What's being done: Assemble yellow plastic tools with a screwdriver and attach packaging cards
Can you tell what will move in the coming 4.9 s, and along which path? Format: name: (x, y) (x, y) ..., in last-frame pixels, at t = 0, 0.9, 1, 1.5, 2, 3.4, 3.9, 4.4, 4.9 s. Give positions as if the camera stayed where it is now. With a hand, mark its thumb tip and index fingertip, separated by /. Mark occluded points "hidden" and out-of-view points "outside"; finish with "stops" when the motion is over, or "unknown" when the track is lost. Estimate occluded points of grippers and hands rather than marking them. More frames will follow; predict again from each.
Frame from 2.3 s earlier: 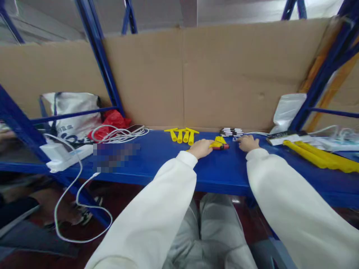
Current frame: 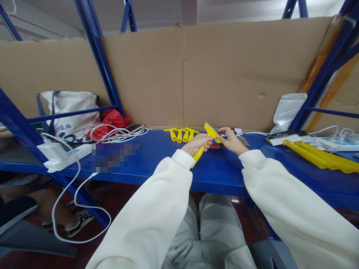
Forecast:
red and black screwdriver: (214, 146) (214, 146) (214, 146) (216, 147) (218, 139) (235, 130) stops
left hand: (213, 139)/(213, 139) (213, 137)/(212, 137) (212, 138)/(212, 137) (204, 136)/(203, 135) (202, 135)/(201, 134) (205, 140)/(205, 139) stops
right hand: (216, 135)/(216, 131) (215, 134)/(215, 134) (215, 135)/(215, 134) (219, 151)/(222, 149) (224, 133)/(227, 136) (249, 114)/(250, 123) stops

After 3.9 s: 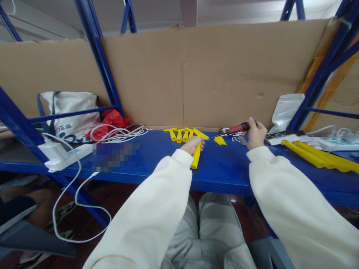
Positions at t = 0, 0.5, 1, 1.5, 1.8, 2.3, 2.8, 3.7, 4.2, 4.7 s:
right hand: (249, 114)/(249, 124) (250, 114)/(249, 123) (250, 114)/(249, 123) (245, 117)/(248, 121) (243, 116)/(248, 121) (248, 113)/(247, 123) (248, 114)/(247, 122) (242, 117)/(245, 124) stops

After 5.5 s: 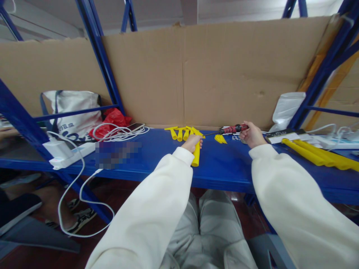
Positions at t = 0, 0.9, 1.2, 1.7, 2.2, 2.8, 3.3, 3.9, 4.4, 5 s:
red and black screwdriver: (229, 130) (230, 128) (229, 127) (229, 128) (229, 128) (229, 131) (231, 132) (216, 144) (214, 147) (215, 147)
right hand: (242, 116)/(244, 125) (244, 115)/(242, 123) (243, 115)/(244, 124) (242, 117)/(245, 125) (241, 117)/(247, 127) (238, 119)/(247, 127) (241, 121)/(249, 127) (221, 140)/(226, 141) (218, 144)/(223, 146) (242, 140)/(237, 136)

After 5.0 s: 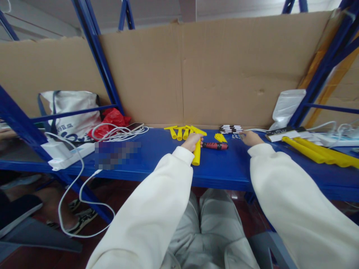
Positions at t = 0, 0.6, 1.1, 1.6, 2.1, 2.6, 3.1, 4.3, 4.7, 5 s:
yellow T-shaped plastic scraper: (198, 146) (200, 145) (201, 144) (201, 144) (204, 142) (209, 140) stops
left hand: (204, 136)/(203, 135) (203, 141)/(206, 131) (205, 142)/(208, 132) (206, 141)/(210, 132) (208, 142)/(214, 135) (211, 143)/(220, 137) (211, 142)/(220, 138) (210, 141)/(219, 134) (207, 143)/(220, 134) (207, 141)/(219, 132)
right hand: (242, 138)/(237, 135) (236, 139)/(232, 137) (236, 139)/(234, 137) (235, 141)/(233, 142) (224, 132)/(224, 134) (217, 135)/(220, 137) (218, 136)/(220, 137) (216, 135)/(223, 131) (218, 133)/(223, 131) (228, 129)/(228, 129)

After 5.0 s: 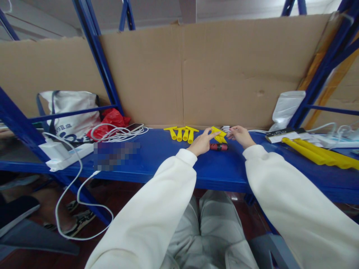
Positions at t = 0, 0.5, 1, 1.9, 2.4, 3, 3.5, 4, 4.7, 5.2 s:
yellow T-shaped plastic scraper: (210, 139) (203, 139) (205, 139) (209, 145) (210, 147) (211, 145) (211, 144) (203, 142) (201, 142) (201, 145)
red and black screwdriver: (215, 146) (215, 146) (215, 146) (215, 146) (215, 146) (215, 146) (215, 146) (214, 146) (213, 141) (229, 131)
left hand: (206, 142)/(219, 133) (206, 138)/(207, 124) (208, 141)/(210, 126) (214, 144)/(216, 129) (216, 146)/(219, 130) (218, 143)/(220, 127) (220, 142)/(219, 127) (208, 137)/(203, 125) (205, 136)/(200, 126) (206, 140)/(201, 130)
right hand: (228, 130)/(227, 130) (242, 142)/(237, 139) (242, 142)/(238, 141) (221, 132)/(220, 134) (219, 133)/(221, 134) (220, 128)/(219, 126) (219, 128)/(217, 130) (215, 139)/(217, 137) (215, 139)/(221, 144) (239, 115)/(237, 124)

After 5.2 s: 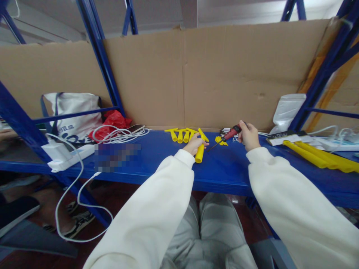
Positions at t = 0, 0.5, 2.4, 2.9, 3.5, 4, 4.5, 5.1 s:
red and black screwdriver: (230, 134) (233, 128) (236, 129) (230, 127) (227, 131) stops
right hand: (239, 118)/(237, 126) (252, 115)/(245, 120) (251, 117)/(247, 124) (243, 116)/(242, 123) (238, 120)/(240, 126) (240, 118)/(241, 126) (240, 119)/(239, 125) (240, 118)/(237, 124)

